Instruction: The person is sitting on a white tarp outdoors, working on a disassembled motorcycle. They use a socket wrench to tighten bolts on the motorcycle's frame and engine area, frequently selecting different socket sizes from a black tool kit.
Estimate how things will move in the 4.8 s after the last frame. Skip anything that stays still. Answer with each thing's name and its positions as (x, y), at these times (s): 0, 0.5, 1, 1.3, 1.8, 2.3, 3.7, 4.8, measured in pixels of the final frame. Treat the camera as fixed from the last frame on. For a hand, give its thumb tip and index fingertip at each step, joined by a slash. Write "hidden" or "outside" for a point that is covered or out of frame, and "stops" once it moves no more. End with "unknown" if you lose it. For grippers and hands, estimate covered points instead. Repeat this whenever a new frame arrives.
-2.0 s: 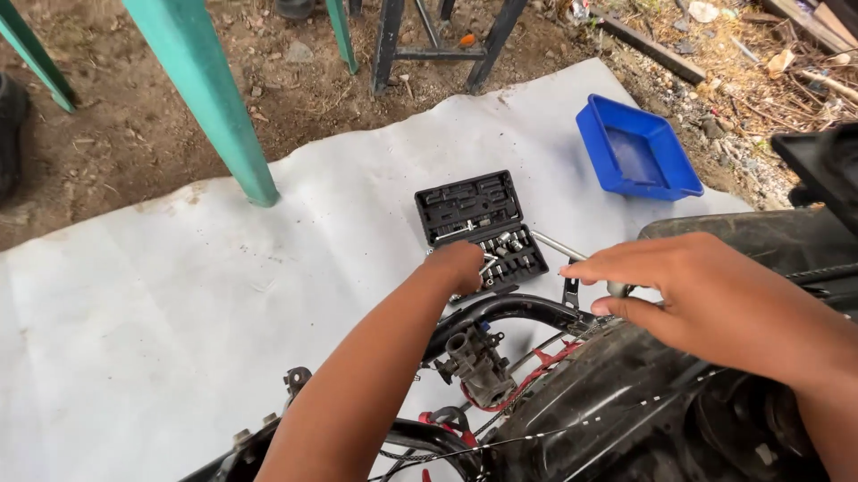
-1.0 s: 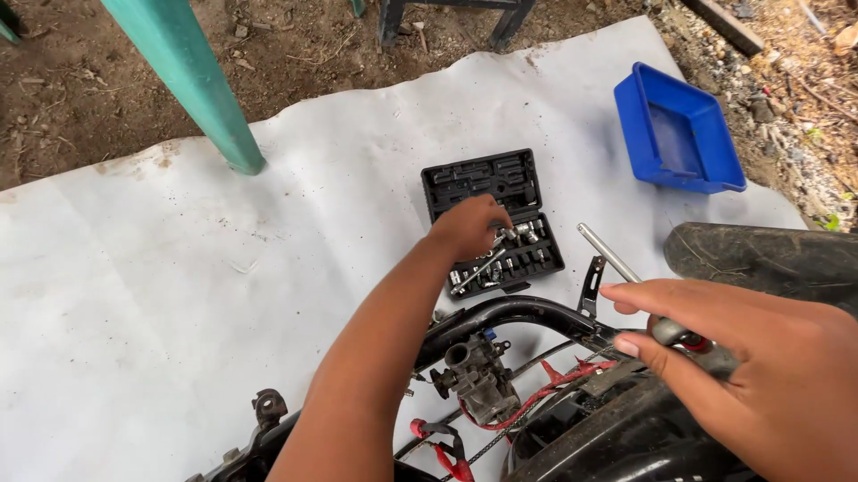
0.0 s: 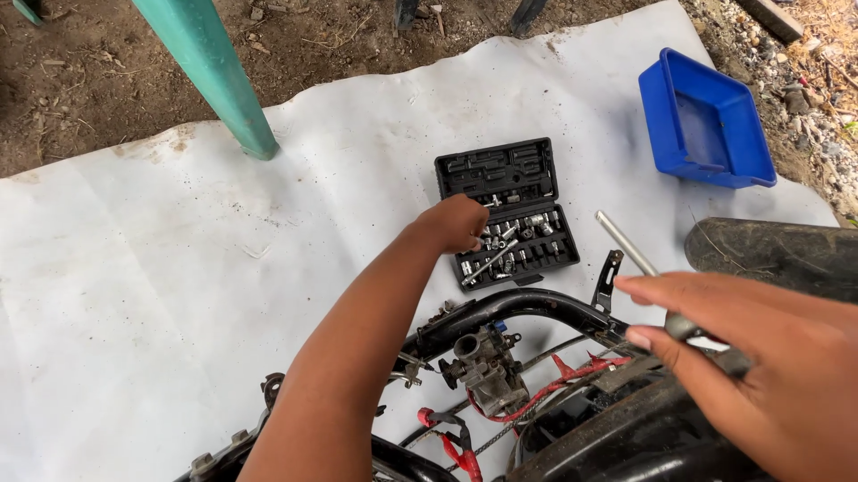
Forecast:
ratchet wrench with extension bar: (678, 323) (665, 262) outside outside outside outside outside outside
small chrome socket: (479, 241) (507, 258) outside outside outside outside hidden hidden
left hand: (473, 253)/(472, 239) (498, 265)/(510, 258) outside outside outside outside outside outside
right hand: (639, 334)/(626, 279) (616, 286)/(610, 233) outside outside outside outside outside outside

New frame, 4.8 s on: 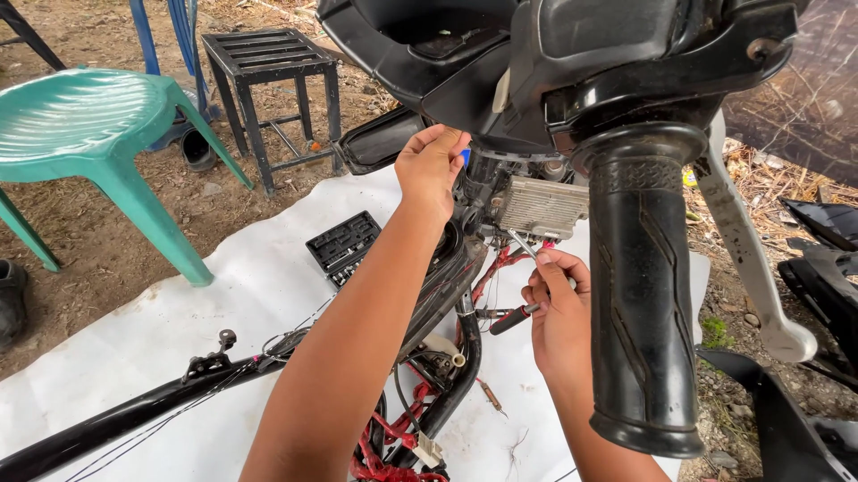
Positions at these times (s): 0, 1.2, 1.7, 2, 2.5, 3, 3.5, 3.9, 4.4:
right hand: (543, 261)/(543, 258) (540, 261)/(535, 258) (538, 262)/(534, 259) (536, 262)/(532, 260) (540, 261)/(535, 261) (533, 262)/(529, 262) stops

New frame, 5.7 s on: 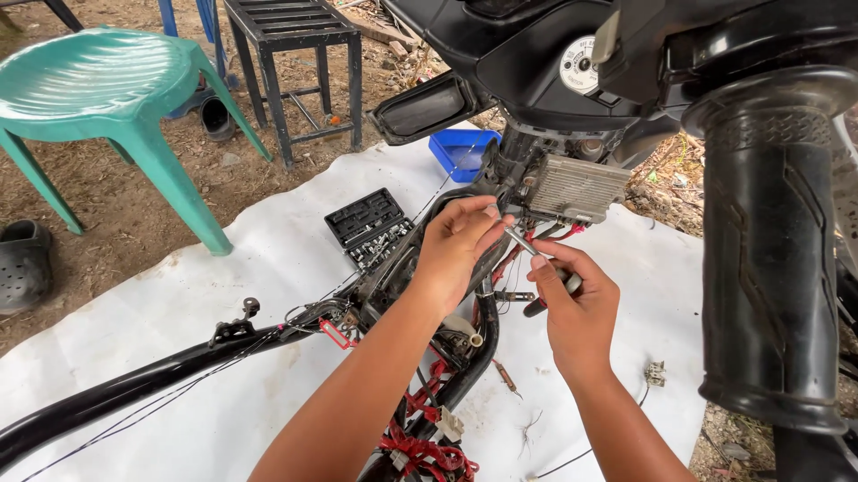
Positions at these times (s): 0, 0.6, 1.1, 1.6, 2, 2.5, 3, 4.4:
ratchet wrench with extension bar: (563, 278) (547, 282) (524, 268) (522, 260) (515, 254) (507, 248) (514, 252) (590, 303)
small chrome socket: (501, 218) (498, 225) (486, 221) (483, 214) (474, 208) (469, 204) (468, 204) (537, 231)
left hand: (490, 213)/(495, 203) (487, 219)/(490, 216) (474, 217)/(477, 215) (478, 211)/(479, 210) (470, 205)/(470, 206) (465, 203)/(463, 205) (466, 207)/(464, 206) (538, 234)/(560, 230)
right hand: (535, 262)/(535, 245) (522, 260)/(525, 247) (501, 248)/(504, 238) (499, 239)/(502, 238) (494, 235)/(498, 234) (495, 230)/(492, 232) (499, 236)/(495, 238) (570, 276)/(560, 269)

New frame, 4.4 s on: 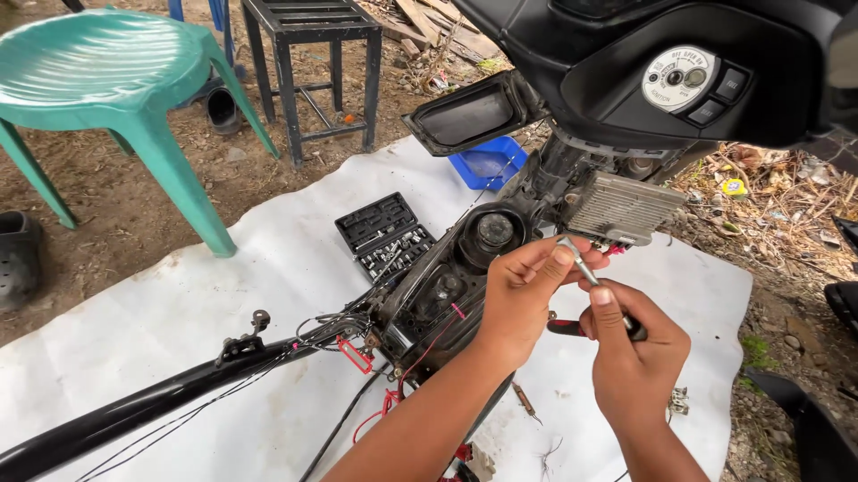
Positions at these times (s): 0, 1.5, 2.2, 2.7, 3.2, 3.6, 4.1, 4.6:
ratchet wrench with extension bar: (619, 320) (661, 352) (635, 352) (630, 364) (649, 369) (658, 363) stops
small chrome socket: (567, 246) (604, 290) (564, 274) (564, 280) (570, 283) (543, 261) (593, 299) (599, 305)
left hand: (570, 250)/(590, 246) (612, 280)/(611, 286) (558, 256)/(569, 269) (561, 259)/(569, 272) (567, 263)/(573, 276) (549, 253)/(552, 262) (592, 279)/(594, 292) (606, 292)/(596, 302)
right hand: (600, 292)/(587, 284) (637, 328)/(651, 318) (639, 367)/(609, 349) (628, 376)/(605, 360) (646, 383)/(623, 364) (623, 339)/(603, 336) (627, 338)/(622, 327) (630, 337)/(614, 330)

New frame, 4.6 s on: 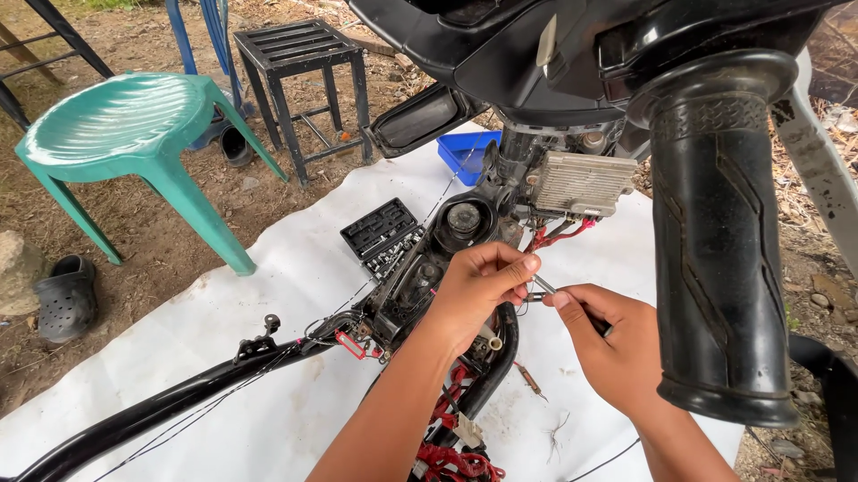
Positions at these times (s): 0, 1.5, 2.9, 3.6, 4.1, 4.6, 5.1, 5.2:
ratchet wrench with extension bar: (593, 321) (481, 303) (485, 164) (474, 164) (469, 155) (465, 155) stops
small chrome socket: (531, 273) (480, 222) hidden hidden (464, 95) hidden hidden hidden
left hand: (533, 260)/(531, 271) (476, 223)/(506, 233) (483, 105)/(486, 107) (478, 101)/(484, 102) (465, 123)/(473, 121) (456, 133)/(469, 133) stops
right hand: (560, 299)/(551, 296) (497, 316)/(497, 301) (477, 176)/(475, 169) (460, 174)/(457, 161) (469, 177)/(465, 162) (468, 176)/(462, 170) stops

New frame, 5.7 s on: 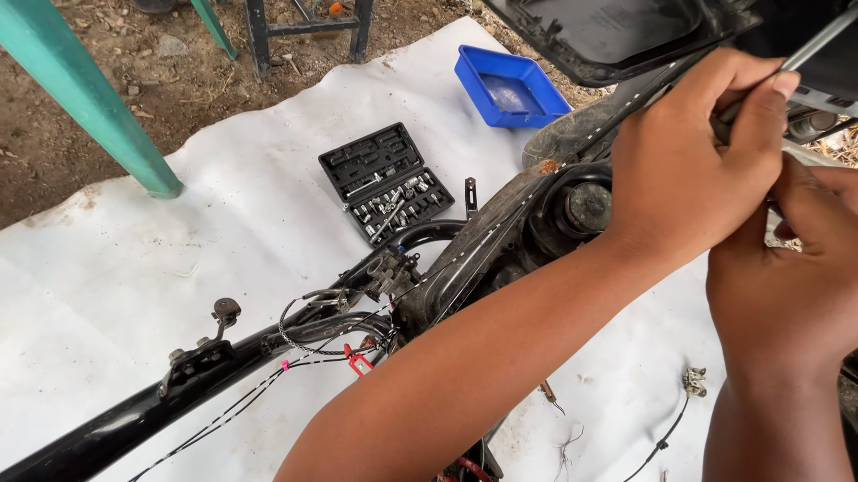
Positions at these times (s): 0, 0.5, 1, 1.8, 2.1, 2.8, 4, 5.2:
ratchet wrench with extension bar: (740, 131) (758, 152) (751, 136) (641, 322) (609, 424) outside (621, 481) (540, 202)
small chrome socket: hidden (848, 13) (840, 16) (668, 186) (580, 313) (598, 442) (586, 402) (396, 214)
left hand: (779, 94)/(779, 95) (775, 74)/(778, 96) (774, 93)/(758, 106) (666, 237)/(664, 242) (582, 309)/(599, 310) (602, 425)/(607, 441) (569, 382)/(589, 393) (395, 218)/(398, 212)
right hand: (753, 206)/(745, 170) (763, 180)/(765, 160) (751, 189)/(760, 181) (658, 332)/(680, 315) (627, 446)/(621, 432) (643, 475)/outside (607, 448)/outside (521, 205)/(535, 190)

